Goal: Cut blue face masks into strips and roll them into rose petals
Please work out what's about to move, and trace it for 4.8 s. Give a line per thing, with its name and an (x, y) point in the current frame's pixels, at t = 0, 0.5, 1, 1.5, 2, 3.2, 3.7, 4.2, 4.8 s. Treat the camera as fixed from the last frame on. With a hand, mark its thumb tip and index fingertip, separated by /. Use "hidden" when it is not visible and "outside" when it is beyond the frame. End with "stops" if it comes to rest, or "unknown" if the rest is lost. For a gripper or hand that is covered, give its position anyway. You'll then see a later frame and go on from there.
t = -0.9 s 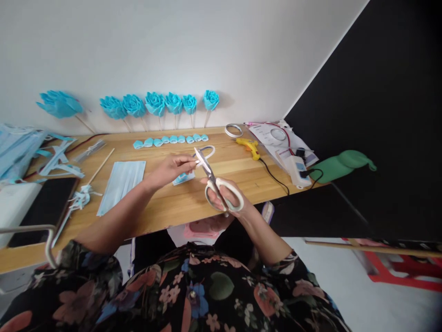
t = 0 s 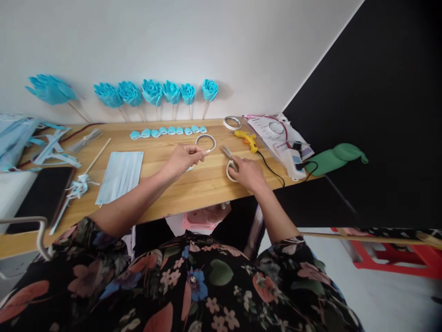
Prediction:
folded blue mask petal: (179, 168) (179, 168) (179, 168) (182, 159) (176, 150) stops
small white tape strip: (207, 152) (195, 146) (178, 153) (179, 140) (181, 133) (187, 141) (181, 156) stops
left hand: (209, 153)/(203, 158) (193, 143)/(190, 150) (172, 157)/(175, 149) (179, 153)/(176, 161) (177, 153)/(173, 160) (178, 154)/(174, 158) (178, 152)/(178, 158) stops
right hand: (228, 167)/(229, 156) (201, 142)/(200, 146) (184, 164)/(178, 154) (185, 155)/(178, 140) (179, 152)/(182, 134) (187, 147)/(189, 143) (184, 155)/(186, 157) stops

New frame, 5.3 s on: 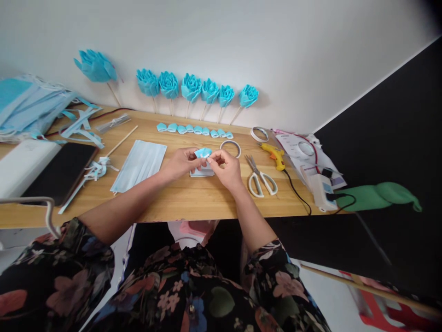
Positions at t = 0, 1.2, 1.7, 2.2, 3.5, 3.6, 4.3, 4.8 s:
folded blue mask petal: (204, 153) (208, 154) (209, 158) (211, 156) (210, 154) (207, 160) stops
right hand: (208, 160)/(209, 162) (210, 156)/(209, 146) (208, 157)/(207, 144) (220, 148)/(216, 139) (210, 154)/(210, 142) (212, 152)/(210, 143) (207, 157)/(206, 145) (212, 152)/(211, 145)

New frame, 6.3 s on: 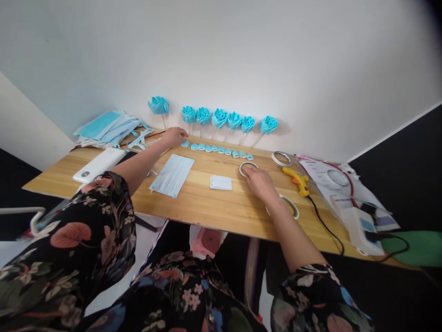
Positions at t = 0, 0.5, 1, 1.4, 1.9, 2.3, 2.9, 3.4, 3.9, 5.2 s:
thin white tape roll: (249, 170) (256, 167) (256, 166) (258, 167) (258, 163) (262, 166) stops
left hand: (184, 139)/(187, 137) (189, 145)/(188, 143) (193, 148)/(195, 144) (204, 150)/(207, 145) (206, 150)/(207, 146) (207, 151)/(210, 148) (217, 153)/(219, 146) (222, 153)/(225, 146) (235, 156)/(236, 147) unknown
right hand: (247, 176)/(243, 172) (255, 168)/(254, 162) (252, 192)/(248, 185) (254, 176)/(253, 168) (254, 165)/(255, 162) (234, 191)/(229, 182) (236, 201)/(231, 193) (235, 201)/(230, 193) (235, 201)/(230, 194) (261, 202)/(256, 195)

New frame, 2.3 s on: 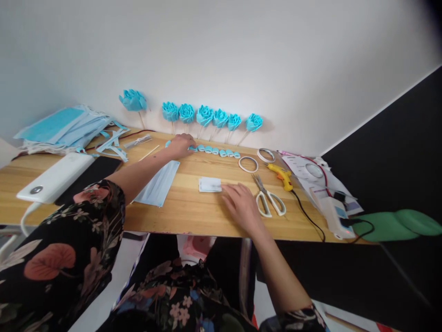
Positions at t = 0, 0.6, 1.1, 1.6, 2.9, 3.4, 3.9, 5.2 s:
white-handled scissors: (267, 197) (267, 197) (267, 197) (267, 197) (271, 200) (279, 199) (284, 201) (284, 201)
thin white tape roll: (249, 164) (249, 164) (249, 164) (249, 164) (249, 164) (249, 164) hidden (226, 164)
left hand: (193, 151)/(196, 148) (204, 153)/(205, 146) (209, 154)/(212, 146) (222, 156)/(222, 146) unknown
right hand: (224, 193)/(218, 184) (227, 204)/(221, 196) (226, 204)/(221, 196) (226, 204)/(221, 197) (251, 202)/(246, 195) (273, 202)/(271, 195) unknown

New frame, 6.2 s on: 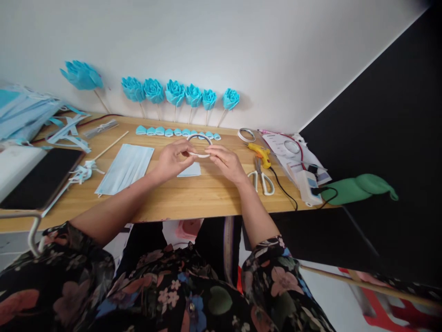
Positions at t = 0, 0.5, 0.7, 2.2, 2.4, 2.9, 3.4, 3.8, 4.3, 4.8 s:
thin white tape roll: (199, 146) (200, 147) (201, 145) (200, 146) (199, 146) (199, 146) (232, 142) (227, 149) (224, 149) (228, 149)
left hand: (197, 156)/(195, 157) (197, 159)/(192, 159) (197, 159)/(191, 159) (196, 159)/(195, 159) (199, 159)/(196, 160) (204, 163)/(196, 159) (192, 146)/(183, 119) (185, 142)/(181, 119) (187, 149)/(190, 127) (171, 151)/(178, 145)
right hand: (211, 156)/(203, 153) (206, 157)/(200, 157) (206, 156)/(199, 156) (207, 156)/(199, 156) (206, 157)/(199, 156) (206, 157)/(199, 156) (232, 147)/(228, 146) (229, 149)/(226, 149) (220, 149)/(220, 155) (188, 176)/(188, 173)

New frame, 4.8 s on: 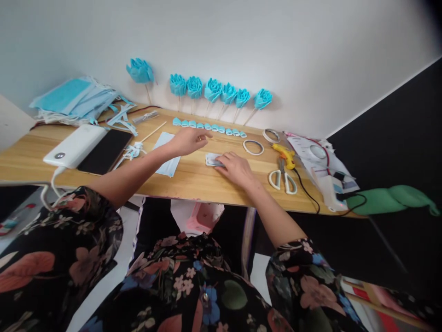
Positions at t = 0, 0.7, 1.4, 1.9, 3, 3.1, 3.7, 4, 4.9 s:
rectangular mask piece: (214, 160) (221, 143) (236, 137) (219, 135) (217, 140) (217, 139) (218, 141) (220, 139) (216, 135)
left hand: (206, 141)/(212, 137) (222, 146)/(221, 146) (223, 137)/(219, 134) (220, 137)/(215, 143) (226, 145)/(218, 147) (225, 145)/(218, 147) (224, 146)/(218, 144) (220, 139)/(216, 131) (221, 137)/(214, 143)
right hand: (216, 166)/(215, 163) (234, 144)/(234, 138) (236, 131)/(234, 135) (235, 136)/(232, 126) (228, 141)/(230, 143) (227, 141)/(229, 142) (225, 144)/(223, 132) (223, 146)/(220, 139) (230, 145)/(221, 135)

